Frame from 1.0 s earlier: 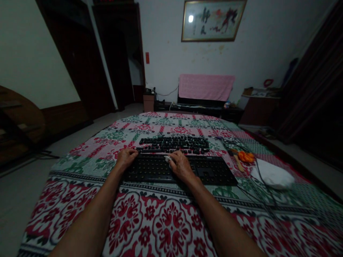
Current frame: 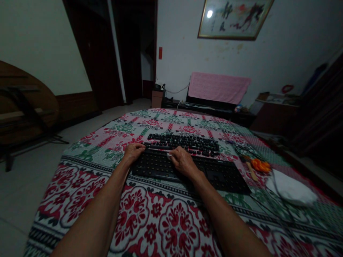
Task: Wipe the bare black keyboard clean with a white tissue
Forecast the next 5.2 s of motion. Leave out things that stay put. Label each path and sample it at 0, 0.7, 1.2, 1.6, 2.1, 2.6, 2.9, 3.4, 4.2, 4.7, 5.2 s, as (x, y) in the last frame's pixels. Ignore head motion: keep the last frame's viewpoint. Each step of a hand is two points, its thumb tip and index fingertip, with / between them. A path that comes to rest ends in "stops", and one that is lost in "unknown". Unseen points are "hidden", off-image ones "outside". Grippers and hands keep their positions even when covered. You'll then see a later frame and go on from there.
white tissue: (170, 155) (168, 155) (162, 157) (169, 157) (164, 155) (162, 152) (166, 153) (171, 155) (170, 155) (165, 153) (168, 153)
bare black keyboard: (188, 170) (188, 170) (188, 170) (188, 170) (188, 170) (188, 170) (187, 170) (190, 171) (198, 172) stops
left hand: (144, 148)/(145, 147) (149, 152)/(151, 150) (149, 152)/(151, 150) (149, 152)/(151, 149) (149, 152)/(151, 149) (148, 152)/(151, 149) (149, 152)/(151, 149) (153, 153)/(153, 150) stops
right hand: (172, 157)/(170, 155) (170, 157)/(168, 156) (166, 158)/(163, 157) (171, 158)/(169, 158) (166, 156)/(165, 155) (163, 151)/(162, 151) (169, 152)/(167, 152) (174, 154)/(172, 153) (172, 154)/(170, 153) stops

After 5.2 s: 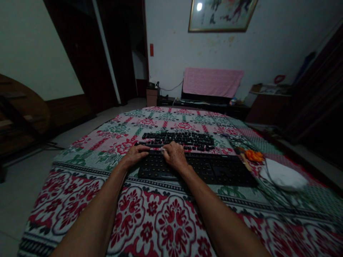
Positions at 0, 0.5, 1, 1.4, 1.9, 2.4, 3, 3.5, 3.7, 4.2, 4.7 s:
white tissue: (163, 151) (157, 151) (153, 150) (160, 152) (155, 152) (152, 149) (148, 150) (145, 150) (145, 150) (148, 150) (161, 151)
left hand: (149, 153)/(150, 149) (149, 154)/(150, 149) (149, 154)/(150, 150) (147, 154)/(148, 149) (146, 154)/(147, 149) (145, 155)/(147, 150) (145, 154)/(148, 150) (145, 154)/(146, 144) stops
right hand: (164, 151)/(163, 149) (158, 153)/(158, 152) (156, 152)/(155, 151) (162, 152)/(161, 151) (158, 155)/(156, 152) (156, 151)/(154, 149) (151, 152)/(150, 150) (144, 152)/(149, 150) (144, 151)/(147, 149) (151, 152)/(151, 150) (162, 153)/(162, 151)

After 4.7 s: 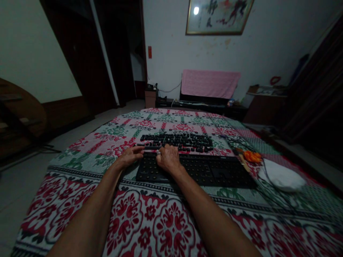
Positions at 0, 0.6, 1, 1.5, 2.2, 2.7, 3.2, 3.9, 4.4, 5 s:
white tissue: (159, 153) (163, 152) (161, 152) (149, 155) (144, 156) (144, 157) (144, 159) (150, 157) (164, 151) (162, 156)
right hand: (160, 155)/(160, 153) (164, 154)/(165, 153) (163, 155)/(164, 153) (156, 158)/(152, 154) (149, 157)/(147, 156) (149, 157)/(147, 156) (149, 161)/(147, 158) (154, 159)/(151, 157) (167, 153)/(163, 151) (163, 159)/(161, 158)

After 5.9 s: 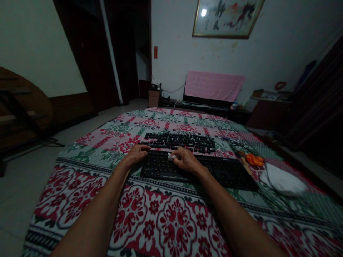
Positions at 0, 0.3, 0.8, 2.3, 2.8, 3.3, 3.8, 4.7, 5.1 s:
white tissue: (171, 157) (171, 156) (184, 152) (174, 160) (176, 161) (174, 162) (170, 160) (175, 167) (171, 165)
right hand: (175, 159)/(171, 157) (175, 158)/(171, 156) (185, 153)/(183, 153) (177, 162)/(173, 160) (180, 162)/(175, 161) (178, 163)/(174, 162) (174, 162)/(170, 161) (177, 168)/(174, 168) (174, 167)/(170, 166)

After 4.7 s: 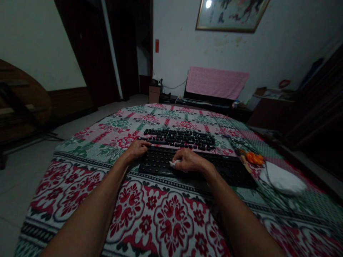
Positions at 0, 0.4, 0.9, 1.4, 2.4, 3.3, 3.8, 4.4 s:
white tissue: (174, 163) (170, 162) (171, 163) (173, 163) (168, 166) (170, 167) (169, 167) (181, 161)
right hand: (176, 165)/(173, 165) (173, 163)/(169, 163) (175, 166)/(171, 162) (174, 166)/(171, 163) (171, 168)/(167, 165) (174, 169)/(170, 167) (173, 168)/(169, 166) (184, 162)/(182, 164)

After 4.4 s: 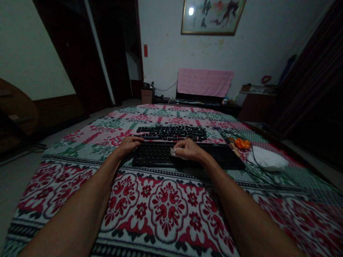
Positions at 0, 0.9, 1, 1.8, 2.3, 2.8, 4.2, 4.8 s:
white tissue: (174, 151) (163, 158) (163, 160) (162, 157) (155, 160) (161, 155) (166, 140) (157, 149)
left hand: (141, 144)/(144, 142) (141, 144)/(144, 142) (141, 144)/(144, 142) (141, 144)/(144, 142) (141, 144)/(144, 142) (142, 143)/(145, 140) (169, 138)/(168, 133) (154, 149)/(158, 147)
right hand: (176, 152)/(174, 154) (168, 160)/(163, 159) (168, 161)/(163, 160) (164, 158)/(161, 158) (160, 160)/(157, 160) (164, 154)/(162, 154) (167, 137)/(167, 139) (168, 154)/(166, 149)

